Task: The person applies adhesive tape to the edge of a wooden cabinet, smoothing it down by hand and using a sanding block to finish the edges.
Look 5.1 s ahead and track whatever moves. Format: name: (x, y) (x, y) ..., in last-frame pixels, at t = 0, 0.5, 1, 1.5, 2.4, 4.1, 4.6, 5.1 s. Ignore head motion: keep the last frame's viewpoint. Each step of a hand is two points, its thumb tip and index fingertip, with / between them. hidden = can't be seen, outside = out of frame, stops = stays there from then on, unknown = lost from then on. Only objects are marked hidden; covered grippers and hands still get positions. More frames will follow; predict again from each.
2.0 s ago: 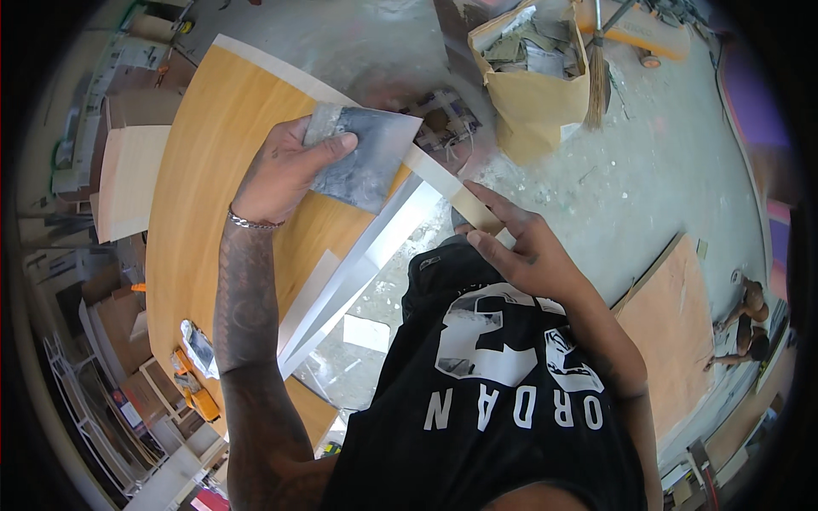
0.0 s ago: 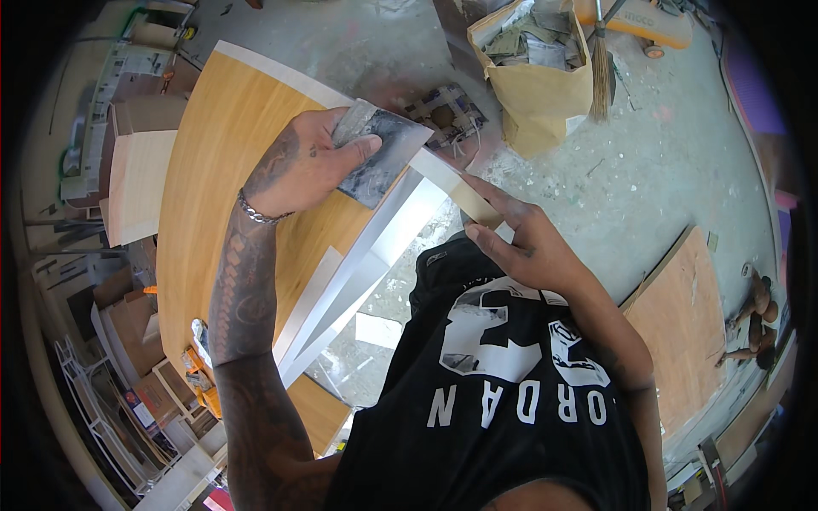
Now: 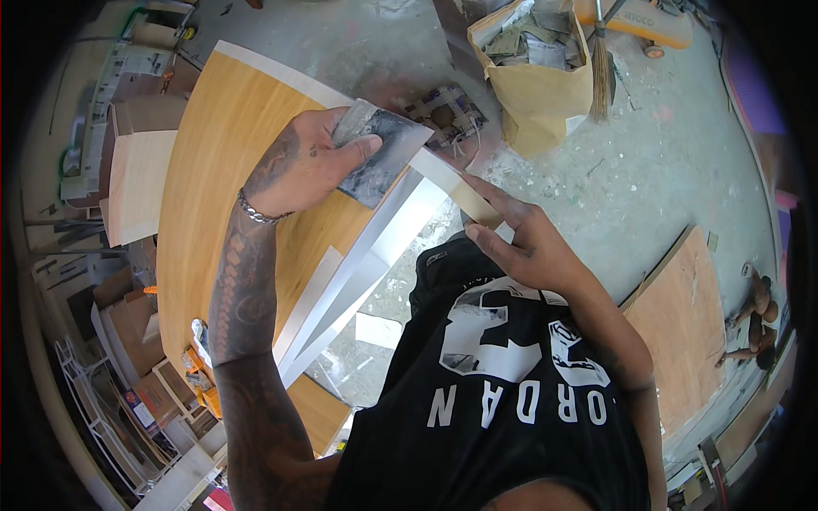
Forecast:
flat gray metal scraper: (380, 152) (379, 151) (382, 150) (385, 152) (389, 151) (217, 238) stops
roll of masking tape: (479, 210) (479, 209) (478, 210) (477, 210) (448, 189) hidden (580, 199) (476, 225)
left hand: (379, 139)/(375, 135) (380, 139)/(376, 137) (382, 140)/(373, 134) (382, 138)/(375, 129) (384, 145)/(377, 130) (218, 254)/(229, 241) (445, 195)/(489, 181) (406, 247)/(408, 241)
right hand: (478, 228)/(468, 171) (476, 227)/(467, 174) (474, 230)/(468, 172) (475, 234)/(470, 174) (443, 224)/(435, 210) (609, 294)/(612, 295) (604, 220)/(588, 181) (523, 239)/(483, 229)

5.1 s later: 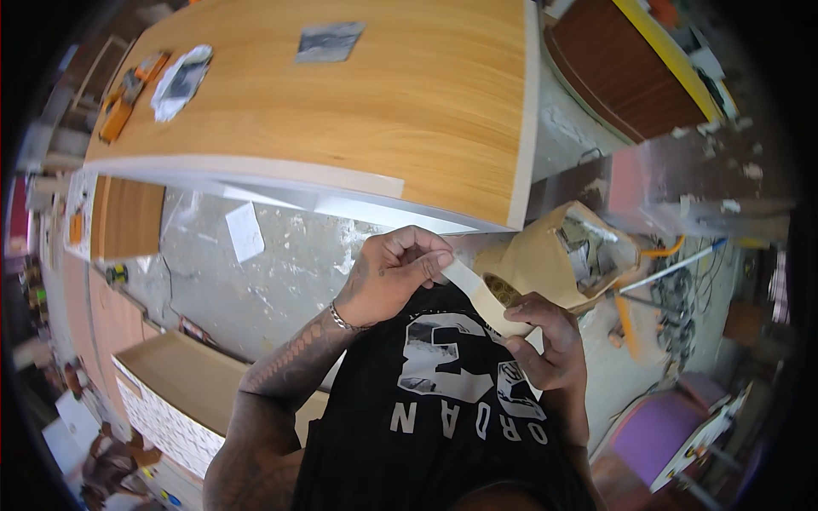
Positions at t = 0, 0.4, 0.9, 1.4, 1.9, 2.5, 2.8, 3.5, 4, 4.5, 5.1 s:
roll of masking tape: (502, 304) (489, 290) (585, 254) (579, 247) (579, 245) (580, 245) (581, 245) (583, 245) (600, 249) (583, 247) (581, 247)
left hand: (445, 255)/(444, 252) (337, 201)/(339, 198) (330, 162)/(324, 164) (336, 173)/(325, 172) (340, 177)/(327, 175) (341, 180)/(332, 173) (342, 180)/(333, 173) (286, 177)/(275, 181) (350, 162)/(291, 186) (350, 164)/(289, 188) (363, 172)/(306, 194)
right hand: (509, 340)/(509, 312) (496, 318)/(485, 265) (599, 263)/(586, 237) (593, 251)/(577, 228) (593, 248)/(577, 226) (594, 248)/(579, 226) (595, 248)/(581, 224) (599, 250)/(583, 225) (619, 264)/(604, 240) (601, 258)/(587, 237) (597, 258)/(582, 236)

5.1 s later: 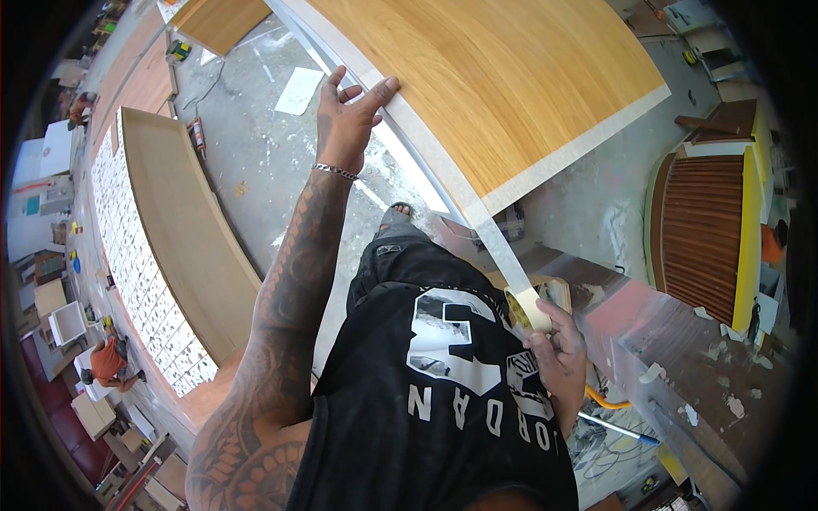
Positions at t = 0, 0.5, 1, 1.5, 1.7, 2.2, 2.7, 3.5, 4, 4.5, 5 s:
flat gray metal scraper: outside outside outside outside outside outside outside outside outside outside (469, 168)
left hand: (392, 81)/(343, 73) (407, 97)/(353, 83) (411, 100)/(354, 85) (451, 149)/(379, 119) (463, 164)/(387, 130) (479, 191)/(393, 144) (489, 213)/(403, 158) (475, 201)/(416, 156) (341, 12)/(306, 0) outside (472, 140)/(474, 134)

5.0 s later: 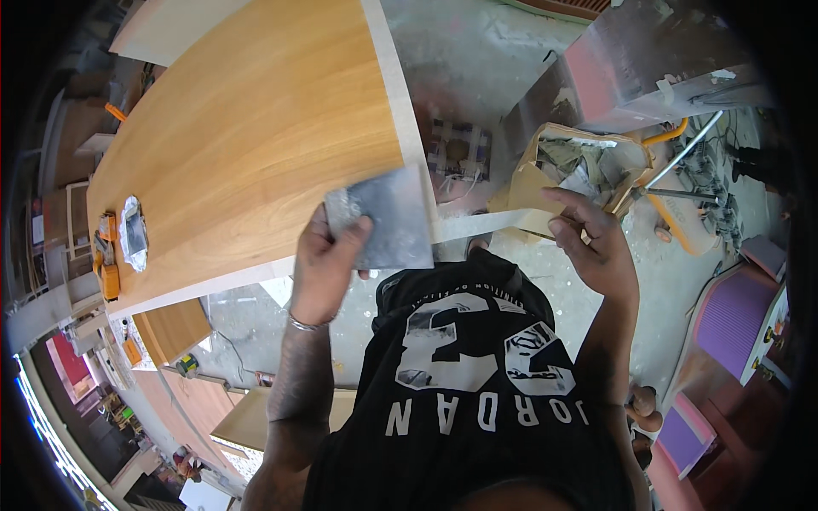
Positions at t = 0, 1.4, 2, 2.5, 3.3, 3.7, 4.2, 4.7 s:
flat gray metal scraper: (383, 220) (395, 215) (297, 186) (258, 181) stops
roll of masking tape: (543, 224) (455, 305) (509, 316) (582, 249) (550, 204) (559, 189) (581, 213) (576, 215)
left hand: (357, 211)/(354, 199) (387, 214)/(368, 204) (275, 199)/(279, 186) (339, 247)/(295, 222) (448, 182)/(389, 136) (391, 26)/(341, 2) outside (380, 17)/(385, 15)
right hand: (554, 222)/(550, 192) (439, 368)/(435, 353) (513, 344)/(501, 335) (580, 244)/(577, 238) (549, 187)/(543, 182) (561, 191)/(556, 186) (579, 213)/(575, 207) (578, 210)/(574, 205)

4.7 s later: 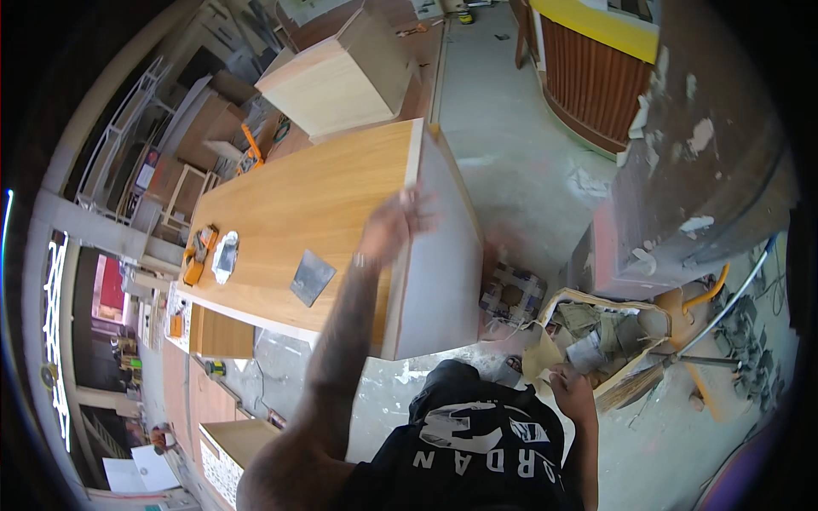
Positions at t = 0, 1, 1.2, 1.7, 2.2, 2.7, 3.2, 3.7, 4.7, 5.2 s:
roll of masking tape: (552, 377) (359, 282) (366, 252) (379, 241) (390, 232) (414, 96) (420, 61) (427, 85) (435, 101) (432, 102)
left hand: (404, 193)/(421, 184) (336, 309)/(364, 296) (339, 309)/(354, 296) (349, 345)/(341, 342) (343, 310)/(332, 310) (364, 185)/(352, 185) (397, 111)/(387, 118) (404, 124)/(401, 132) (409, 147)/(411, 146) (411, 144)/(412, 149)
right hand: (555, 372)/(555, 367) (366, 275)/(354, 267) (363, 261)/(345, 257) (389, 255)/(373, 257) (393, 234)/(381, 234) (417, 94)/(403, 102) (429, 60)/(417, 60) (433, 78)/(422, 83) (428, 99)/(424, 109) (424, 100)/(420, 110)

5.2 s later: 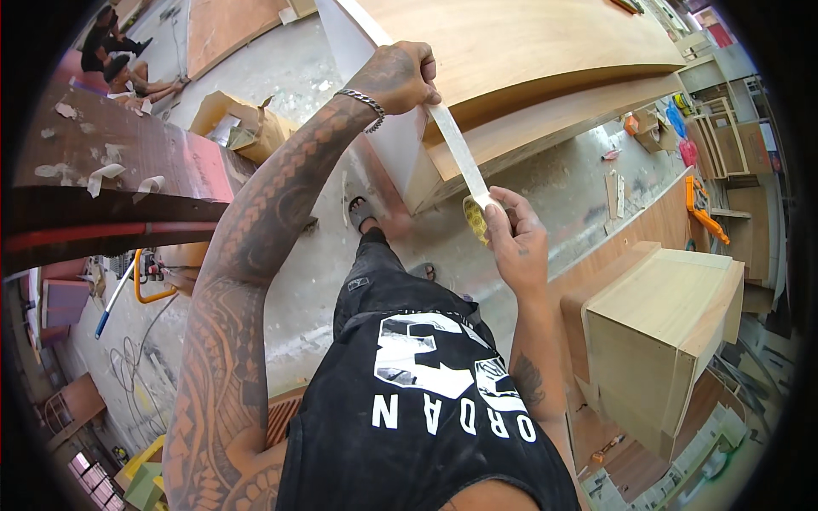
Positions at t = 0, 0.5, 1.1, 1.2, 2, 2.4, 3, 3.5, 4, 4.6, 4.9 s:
roll of masking tape: (481, 217) (482, 217) (480, 218) (479, 218) (475, 218) (473, 216) (467, 214) (454, 212) stops
left hand: (436, 93)/(423, 79) (433, 95)/(422, 82) (430, 97)/(418, 84) (430, 96)/(418, 83) (433, 71)/(403, 56) (431, 72)/(404, 61) (456, 128)/(424, 126) (446, 125)/(423, 126) (438, 123)/(419, 125) (435, 120)/(419, 124) (432, 111)/(414, 118)
right hand: (491, 206)/(491, 193) (494, 203)/(494, 190) (491, 204)/(491, 192) (492, 204)/(492, 192) (486, 203)/(486, 191) (484, 202)/(484, 190) (480, 197)/(479, 188) (463, 197)/(461, 187) (459, 193)/(458, 188) (458, 188)/(458, 180) (459, 195)/(459, 187)

